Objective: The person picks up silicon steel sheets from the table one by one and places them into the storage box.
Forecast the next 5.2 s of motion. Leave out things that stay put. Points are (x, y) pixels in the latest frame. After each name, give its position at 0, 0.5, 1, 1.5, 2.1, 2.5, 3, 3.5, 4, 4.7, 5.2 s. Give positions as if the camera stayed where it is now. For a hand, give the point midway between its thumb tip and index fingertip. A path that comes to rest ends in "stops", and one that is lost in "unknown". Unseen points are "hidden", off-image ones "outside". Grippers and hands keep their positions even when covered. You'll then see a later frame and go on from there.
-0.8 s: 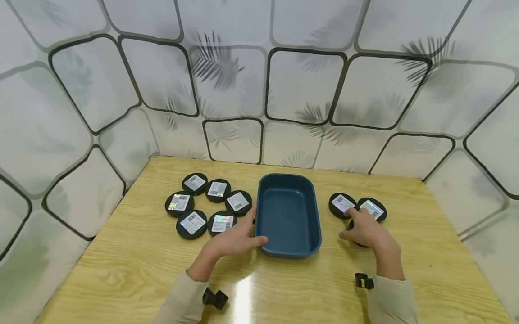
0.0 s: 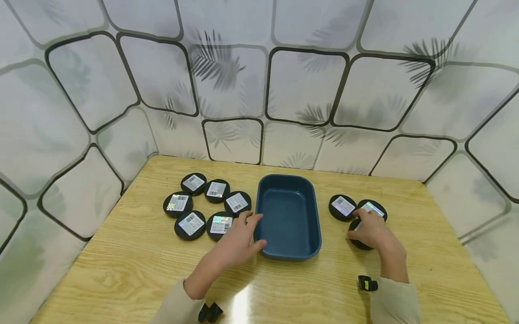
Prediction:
black disc with white label: (363, 233) (363, 233) (363, 234) (363, 234) (361, 231) (357, 226) (356, 218) (352, 213) (346, 213) (325, 216) (311, 220)
left hand: (266, 228) (271, 254) stops
right hand: (351, 224) (355, 227) (355, 230) (356, 231) (353, 231) (351, 226) (350, 216) (347, 210) (340, 210) (319, 214) (306, 218)

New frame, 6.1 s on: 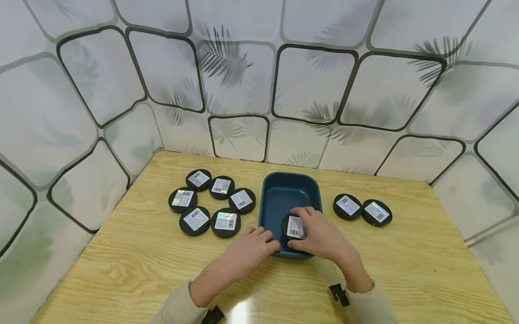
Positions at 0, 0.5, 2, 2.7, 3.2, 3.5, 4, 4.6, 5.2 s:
black disc with white label: (295, 227) (290, 230) (284, 234) stops
right hand: (289, 227) (284, 231) (280, 235) stops

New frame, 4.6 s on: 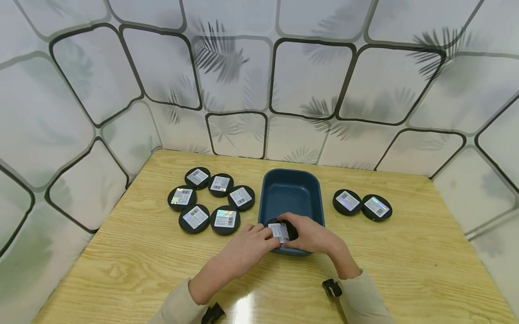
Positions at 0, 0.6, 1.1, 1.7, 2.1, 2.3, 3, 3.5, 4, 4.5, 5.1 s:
right hand: (278, 232) (278, 232) (278, 229) (277, 221) (276, 219) (276, 218) (284, 212) (306, 201) (329, 197) (349, 196) (364, 199)

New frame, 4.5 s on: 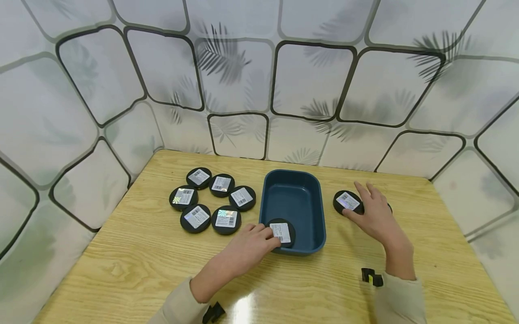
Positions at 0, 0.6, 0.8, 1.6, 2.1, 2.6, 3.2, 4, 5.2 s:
right hand: (349, 197) (364, 200) (366, 201) (372, 206) (378, 208) stops

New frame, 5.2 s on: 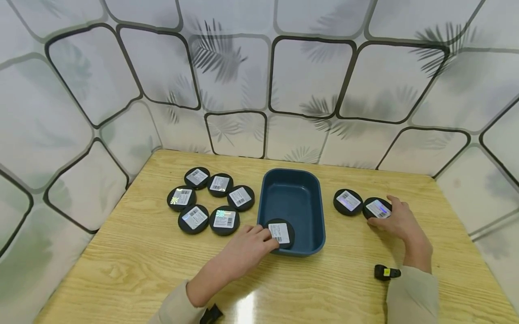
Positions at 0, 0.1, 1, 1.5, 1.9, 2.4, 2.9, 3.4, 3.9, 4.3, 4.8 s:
black disc with white label: (378, 210) (378, 209) (382, 207) (383, 205) (380, 203) (373, 200) (362, 199) (353, 199) (347, 199) (343, 199) (341, 199)
right hand: (378, 208) (379, 209) (383, 206) (384, 204) (380, 203) (372, 200) (361, 200) (352, 199) (348, 199) (344, 199) (341, 199)

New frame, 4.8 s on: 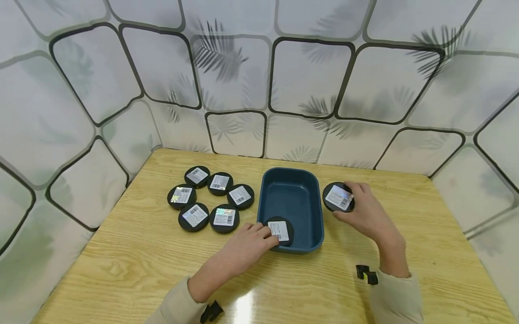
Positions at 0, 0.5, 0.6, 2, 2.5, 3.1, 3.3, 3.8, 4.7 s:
black disc with white label: (339, 197) (333, 198) (331, 198) (303, 208) (292, 214) (283, 223) stops
right hand: (339, 197) (334, 196) (333, 196) (304, 205) (292, 213) (283, 222) (283, 222) stops

